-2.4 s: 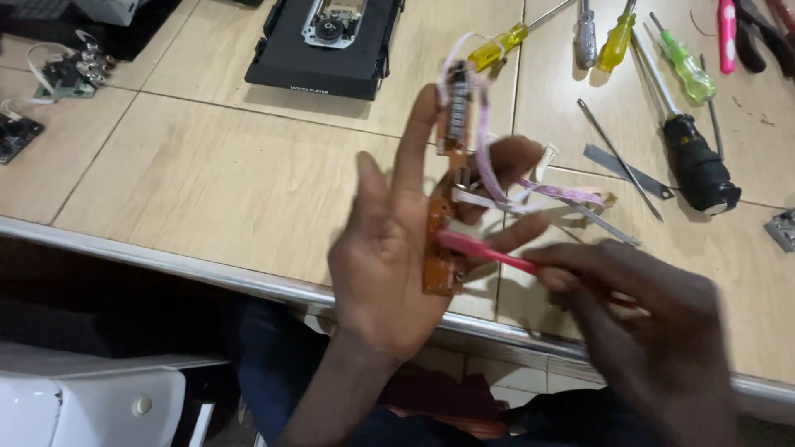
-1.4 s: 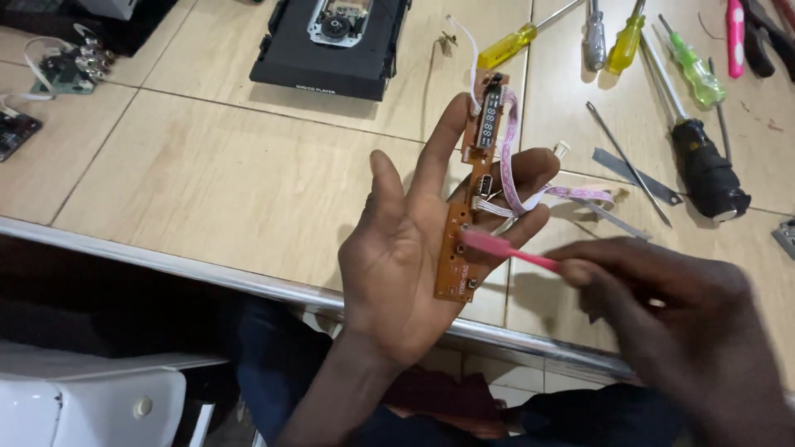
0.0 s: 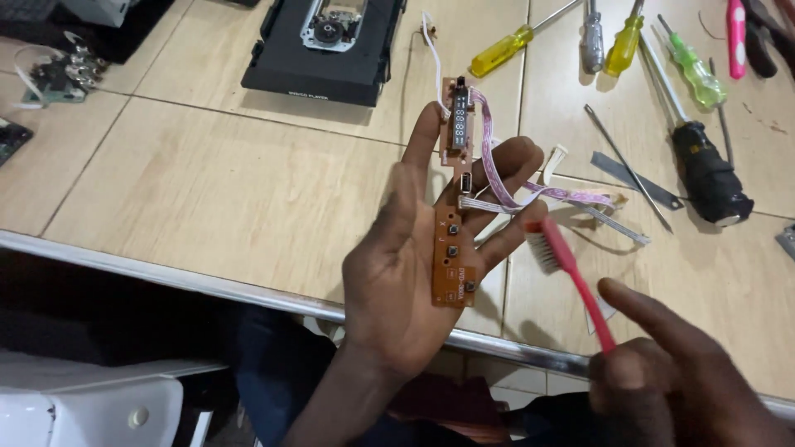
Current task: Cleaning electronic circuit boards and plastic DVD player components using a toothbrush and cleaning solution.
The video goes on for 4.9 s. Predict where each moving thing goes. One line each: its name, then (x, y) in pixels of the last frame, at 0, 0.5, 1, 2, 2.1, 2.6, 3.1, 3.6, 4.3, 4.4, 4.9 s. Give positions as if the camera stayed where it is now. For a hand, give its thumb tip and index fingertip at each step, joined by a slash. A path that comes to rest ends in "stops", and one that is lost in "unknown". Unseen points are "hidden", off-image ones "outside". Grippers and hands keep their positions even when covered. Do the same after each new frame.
brown display circuit board with ribbon cables: (457, 196) (463, 183) (447, 197) (475, 196) (470, 195) (452, 200) (470, 168) (469, 47) outside outside (407, 30)
red toothbrush: (589, 302) (492, 290) (472, 358) (501, 248) (485, 263) (507, 322) (642, 227) (632, 246) (636, 246) (633, 248) (627, 246)
left hand: (398, 173)/(440, 102) (428, 196)/(434, 101) (370, 172)/(427, 103) (409, 192)/(449, 104) (406, 190)/(443, 105) (396, 191)/(435, 101) (482, 189)/(470, 120) (465, 59)/(447, 6) outside outside (418, 35)/outside
right hand: (615, 363)/(610, 287) (504, 365)/(494, 294) (510, 422)/(486, 350) (514, 303)/(504, 250) (515, 353)/(497, 265) (550, 407)/(522, 329) (653, 272)/(659, 211) (650, 286)/(642, 224) (655, 293)/(645, 230) (652, 293)/(640, 231) (649, 288)/(638, 230)

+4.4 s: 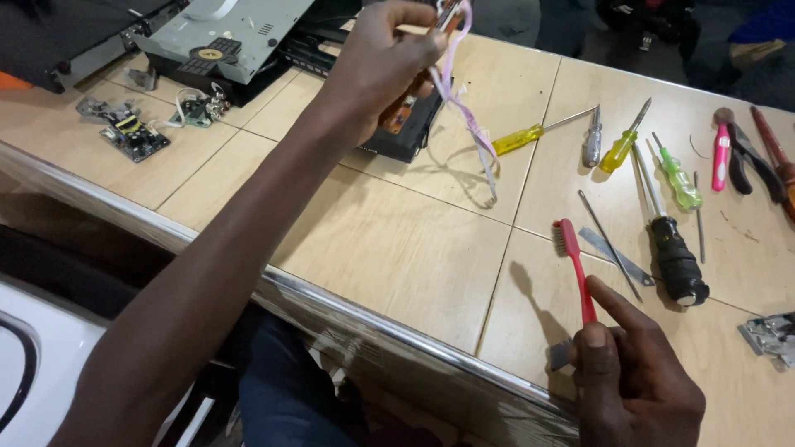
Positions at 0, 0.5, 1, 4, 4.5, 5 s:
brown display circuit board with ribbon cables: (420, 84) (446, 115) (466, 124) (442, 158) stops
power supply board with yellow transformer: (133, 134) (133, 134) (133, 134) (118, 33) (270, 59) (447, 181)
green circuit board with AV jacks: (197, 108) (197, 108) (197, 108) (186, 122) (331, 206) (472, 273)
left hand: (437, 38)/(437, 24) (454, 119)/(445, 91) (454, 151)/(465, 122) (135, 54)/outside (257, 127)/outside (435, 252)/(412, 101)

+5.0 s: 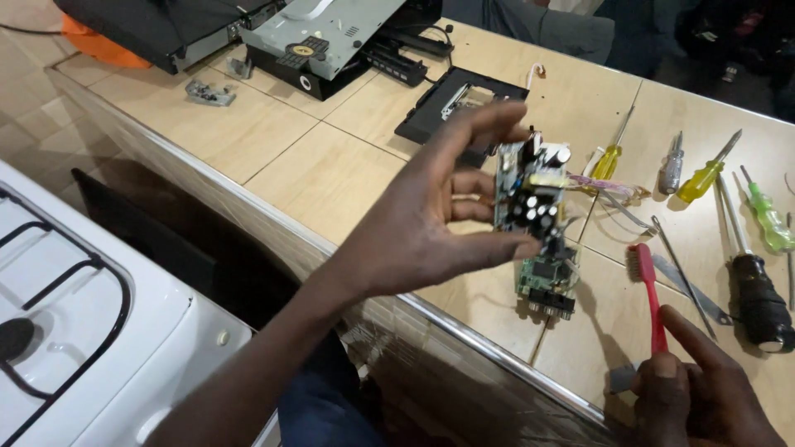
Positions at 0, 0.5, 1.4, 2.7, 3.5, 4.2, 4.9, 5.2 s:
red toothbrush: (655, 313) (656, 312) (647, 311) (655, 314) (657, 331) (741, 353) (733, 350) (721, 343)
power supply board with yellow transformer: (532, 189) (477, 230) (261, 112) (275, 123) stops
green circuit board with AV jacks: (548, 281) (562, 302) (329, 143) (326, 126) stops
black plastic disc clamp bracket: (301, 51) (301, 51) (301, 51) (307, 52) (457, 136) (591, 285) (605, 294) (613, 290)
left hand: (531, 250)/(520, 108) (482, 262)/(473, 166) (274, 121)/(232, 89) (288, 60)/(288, 70) (385, 142)/(395, 142) (511, 258)/(523, 259) (510, 301)/(527, 256) (523, 299)/(542, 255)
right hand: (658, 353)/(671, 310) (664, 346)/(668, 310) (652, 352)/(659, 311) (664, 353)/(667, 315) (673, 369)/(661, 327) (739, 371)/(736, 343) (736, 373)/(738, 346) (725, 375)/(732, 345)

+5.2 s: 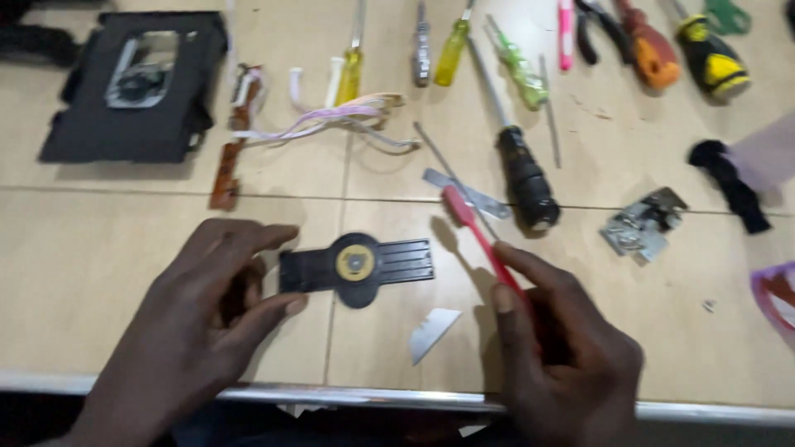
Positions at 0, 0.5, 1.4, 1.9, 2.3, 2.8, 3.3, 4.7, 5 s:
red toothbrush: (492, 255) (487, 249) (490, 249) (487, 248) (484, 249) (484, 248) (486, 246) (424, 216) (532, 174)
black plastic disc clamp bracket: (355, 263) (348, 261) (328, 262) (325, 259) (357, 257) (350, 257) (314, 269) (303, 268) (282, 276)
left hand: (297, 302)/(299, 235) (345, 317)/(342, 241) (311, 295)/(307, 309) (337, 309)/(304, 225) (359, 295)/(342, 208) (347, 293)/(326, 230) (292, 284)/(320, 238) (263, 300)/(327, 223) (218, 310)/(311, 220)
right hand: (501, 290)/(503, 249) (495, 281)/(504, 245) (497, 280)/(509, 241) (495, 277)/(505, 242) (495, 278)/(502, 242) (496, 278)/(502, 239) (496, 277)/(506, 238) (427, 269)/(419, 235) (543, 209)/(534, 170)

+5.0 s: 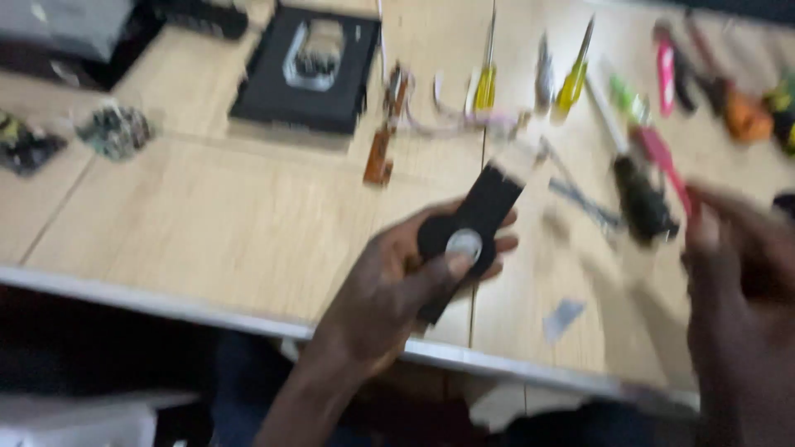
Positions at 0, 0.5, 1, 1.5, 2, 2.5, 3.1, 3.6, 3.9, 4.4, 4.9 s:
red toothbrush: (681, 192) (580, 258) (466, 306) (440, 338) (457, 315) (479, 320) (471, 355) (517, 389) (466, 319) (501, 297) (438, 297)
black plastic disc clamp bracket: (465, 246) (451, 234) (438, 233) (416, 226) (410, 226) (428, 245) (417, 251) (432, 266) (446, 279) (453, 261) (436, 252)
left hand: (469, 257)/(492, 203) (417, 202)/(479, 180) (403, 198)/(440, 154) (375, 191)/(421, 137) (364, 190)/(409, 131) (387, 214)/(441, 154) (379, 238)/(434, 148) (396, 246)/(414, 143) (365, 247)/(451, 160) (386, 219)/(460, 154) (388, 221)/(423, 171)
right hand: (690, 223)/(680, 190) (597, 276)/(585, 250) (485, 330)/(466, 298) (497, 354)/(461, 324) (513, 335)/(489, 297) (494, 374)/(483, 321) (489, 416)/(480, 349) (509, 412)/(493, 350) (482, 379)/(470, 316) (509, 366)/(495, 313) (462, 344)/(444, 291)

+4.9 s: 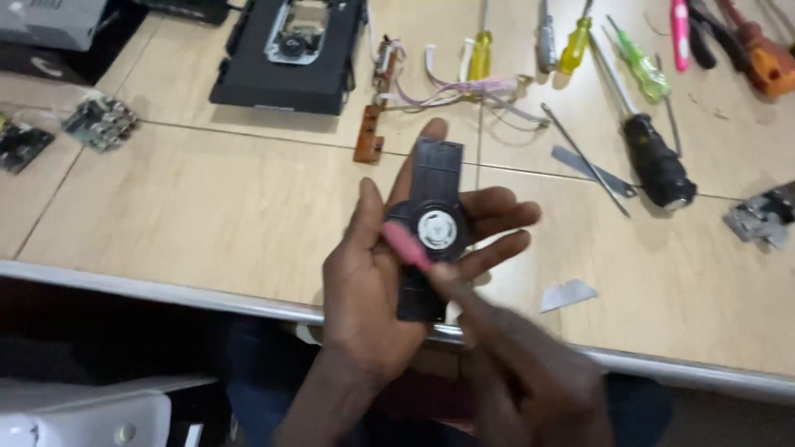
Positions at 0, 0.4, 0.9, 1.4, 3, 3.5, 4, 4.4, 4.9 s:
red toothbrush: (437, 276) (466, 229) (456, 229) (455, 229) hidden hidden hidden (660, 221) (622, 211)
black plastic disc clamp bracket: (436, 230) (454, 231) (440, 233) (438, 234) (470, 234) (478, 238) (481, 239) (485, 240) (487, 242)
bottle of purple cleaning solution: hidden hidden hidden hidden outside outside (771, 239) (608, 209) (584, 199)
left hand: (384, 199)/(419, 146) (389, 175)/(458, 143) (373, 175)/(452, 135) (372, 176)/(451, 138) (405, 170)/(496, 144) (417, 173)/(506, 148) (417, 175)/(506, 158) (424, 177)/(504, 162) (428, 178)/(508, 164)
right hand: (465, 323)/(444, 269) (484, 289)/(470, 236) (475, 277)/(463, 224) (475, 280)/(458, 226) unknown

